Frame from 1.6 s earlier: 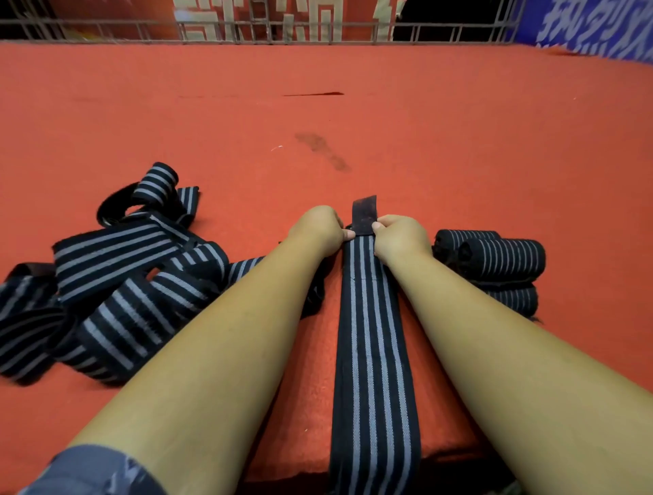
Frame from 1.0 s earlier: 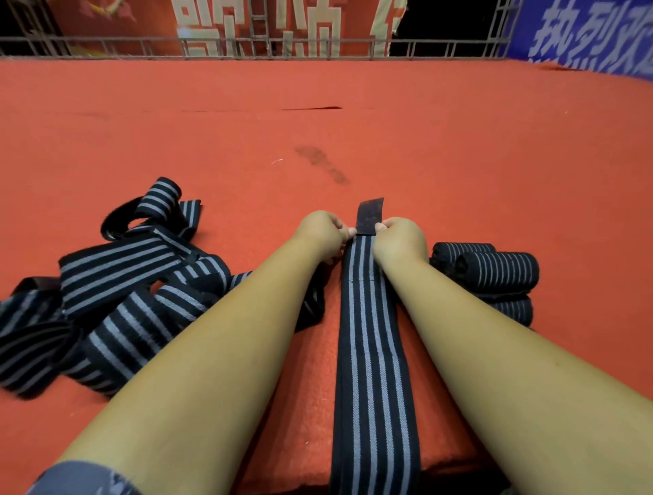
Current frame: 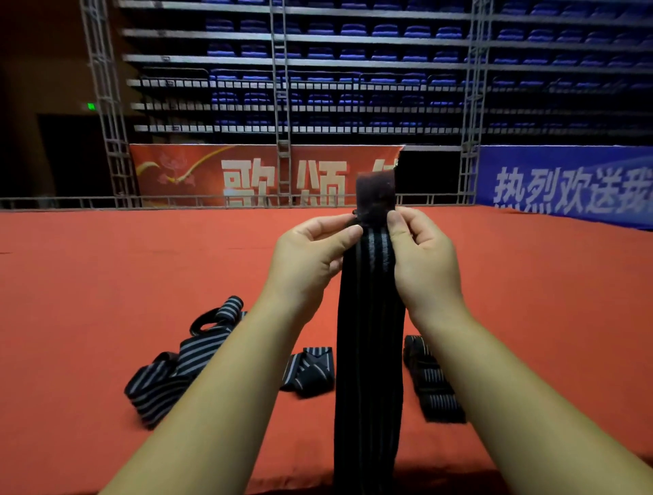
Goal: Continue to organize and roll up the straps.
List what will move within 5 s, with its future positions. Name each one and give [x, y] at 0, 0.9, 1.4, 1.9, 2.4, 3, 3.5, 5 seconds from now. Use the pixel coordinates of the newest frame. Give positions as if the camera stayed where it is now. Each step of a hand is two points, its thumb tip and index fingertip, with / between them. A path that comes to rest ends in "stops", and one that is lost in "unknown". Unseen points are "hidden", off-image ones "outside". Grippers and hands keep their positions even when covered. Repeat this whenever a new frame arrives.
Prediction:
black strap with grey stripes: [369, 337] [349, 331] [346, 339] [332, 372] [333, 400] stops
left hand: [357, 234]/[355, 222] [329, 221]/[332, 206] [313, 225]/[323, 220] [312, 293]/[322, 291] [309, 331]/[320, 328] [311, 340]/[314, 338] [320, 364]/[315, 338] [303, 354]/[308, 343]
right hand: [395, 214]/[379, 218] [377, 219]/[366, 201] [368, 230]/[352, 207] [342, 300]/[332, 281] [350, 343]/[335, 332] [335, 349]/[337, 336] [335, 354]/[337, 334] [335, 360]/[328, 364]

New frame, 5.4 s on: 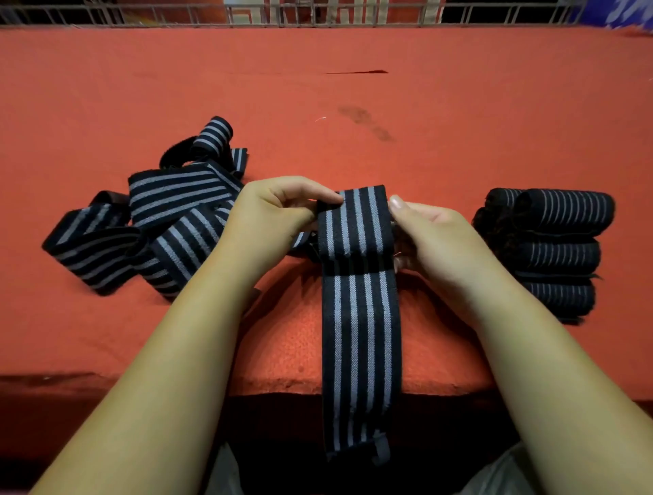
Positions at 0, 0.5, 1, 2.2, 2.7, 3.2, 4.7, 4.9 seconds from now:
black strap with grey stripes: [358, 281] [365, 275] [368, 266] [369, 257] [368, 271] [372, 258] [377, 241] [383, 233]
left hand: [303, 221]/[335, 204] [324, 192]/[341, 206] [342, 212]/[356, 214] [345, 225]/[346, 195] [341, 239]/[338, 214] [333, 205]/[343, 206] [343, 226]/[349, 197] [344, 198]/[362, 216]
right hand: [389, 203]/[362, 218] [383, 220]/[367, 216] [382, 223]/[362, 192] [388, 217]/[374, 202] [408, 188]/[367, 195] [388, 230]/[385, 187] [405, 219]/[392, 199] [407, 225]/[403, 190]

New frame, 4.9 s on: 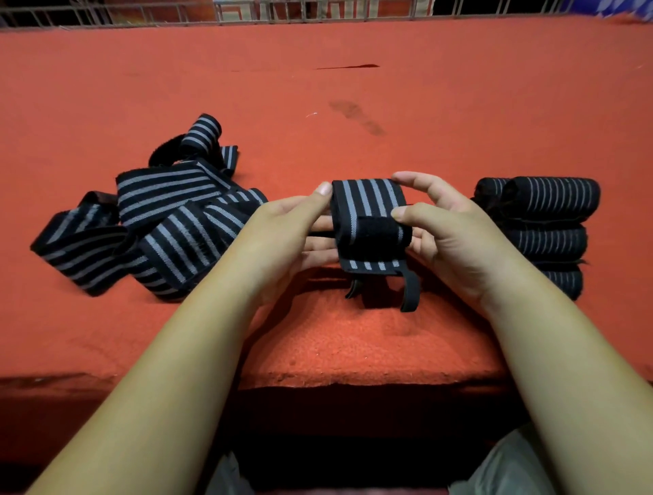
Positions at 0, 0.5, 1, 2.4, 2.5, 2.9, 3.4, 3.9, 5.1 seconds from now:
black strap with grey stripes: [370, 225] [392, 189] [416, 207] stops
black strap with grey stripes: hidden [281, 222] [281, 222] [330, 260] [327, 253] [323, 244] [361, 251] [366, 274] [337, 293]
left hand: [331, 191]/[350, 209] [364, 201]/[386, 194] [388, 222]/[394, 202] [283, 202]/[293, 222] [253, 189]/[264, 197] [309, 231]/[316, 162] [203, 35]/[221, 53] [275, 175]/[267, 187] [315, 186]/[315, 186]
right hand: [394, 216]/[390, 181] [413, 188]/[417, 178] [440, 215]/[437, 209] [357, 241]/[345, 228] [355, 233]/[342, 209] [351, 217]/[330, 173] [356, 179]/[332, 110] [363, 195]/[317, 112] [348, 276]/[351, 245]

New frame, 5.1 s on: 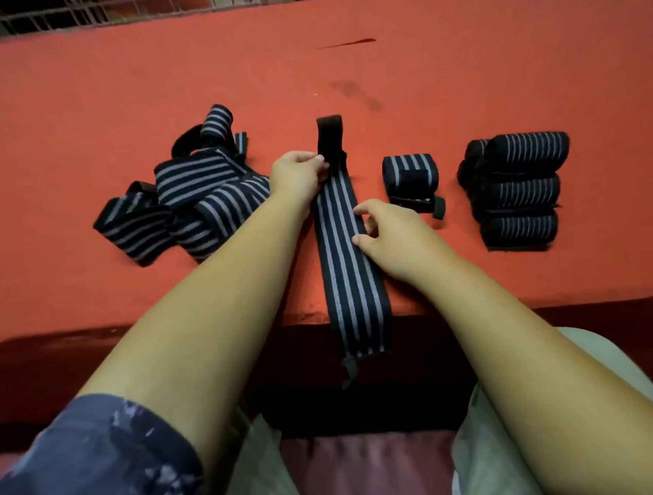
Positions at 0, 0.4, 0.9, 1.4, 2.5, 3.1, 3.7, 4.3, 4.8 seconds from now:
black strap with grey stripes: [347, 255] [350, 258] [350, 252] [356, 266] stops
black strap with grey stripes: [219, 209] [219, 209] [219, 209] [223, 215] [259, 177] [283, 119] [300, 174] [317, 205] [350, 251]
left hand: [321, 162]/[321, 162] [322, 175]/[302, 157] [272, 193]/[274, 182] [202, 252]/[221, 214] [206, 216]/[210, 188] [239, 138]/[242, 122] [236, 210]/[244, 178] [220, 170]/[228, 148] [329, 274]/[327, 236]
right hand: [355, 236]/[356, 210] [360, 224]/[354, 216] [350, 207]/[340, 211] [262, 260]/[255, 248] [318, 154]/[323, 154] [336, 145]/[336, 156] [354, 151]/[352, 173] [372, 141]/[366, 127] [367, 168]/[360, 161]

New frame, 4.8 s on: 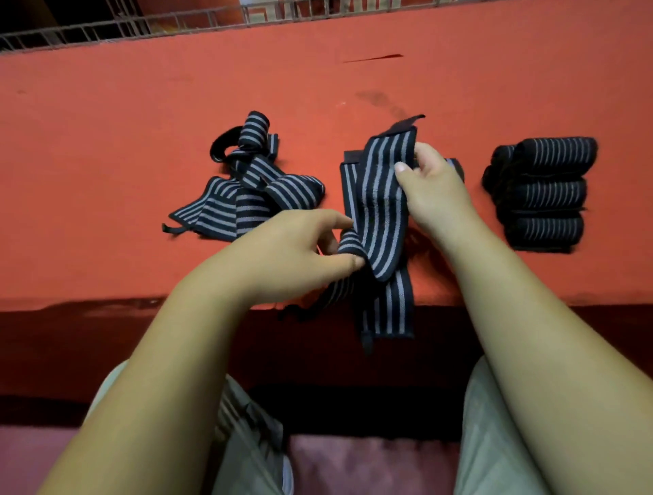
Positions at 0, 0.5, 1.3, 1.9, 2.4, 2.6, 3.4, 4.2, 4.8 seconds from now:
black strap with grey stripes: [377, 240] [371, 252] [375, 255] [379, 248] [370, 266] [368, 268] [370, 259] [393, 137] [383, 153]
left hand: [360, 255]/[358, 223] [354, 285]/[341, 266] [351, 272]/[342, 278] [357, 141]/[357, 144] [348, 162]/[348, 165] [351, 161]/[345, 166] [354, 151]/[346, 153] outside outside
right hand: [397, 164]/[390, 158] [399, 176]/[392, 164] [389, 171]/[384, 150] [379, 173]/[375, 159] [378, 199]/[378, 192] [380, 201]/[378, 196] [383, 198]/[381, 186] outside outside

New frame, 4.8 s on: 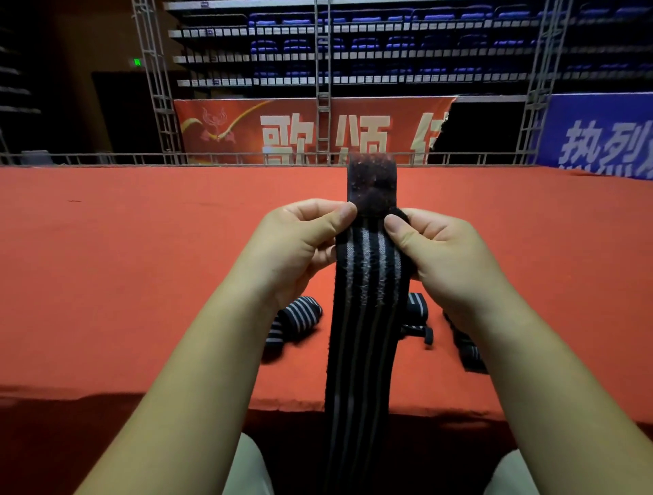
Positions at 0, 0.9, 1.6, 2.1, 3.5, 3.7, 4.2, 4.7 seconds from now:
black strap with grey stripes: [363, 311] [359, 358] [361, 358] [362, 348] [356, 354] [357, 360] [359, 354] [353, 349]
left hand: [350, 213]/[356, 217] [339, 293]/[348, 285] [352, 295]/[355, 297] [353, 303]/[353, 293] [340, 309]/[339, 302] [336, 314]/[339, 306] [339, 317]/[347, 319] [335, 314]/[342, 313]
right hand: [392, 222]/[370, 222] [378, 297]/[366, 284] [372, 310]/[374, 297] [373, 302]/[368, 293] [364, 323]/[357, 331] [364, 325]/[354, 326] [367, 309]/[359, 306] [364, 313]/[350, 328]

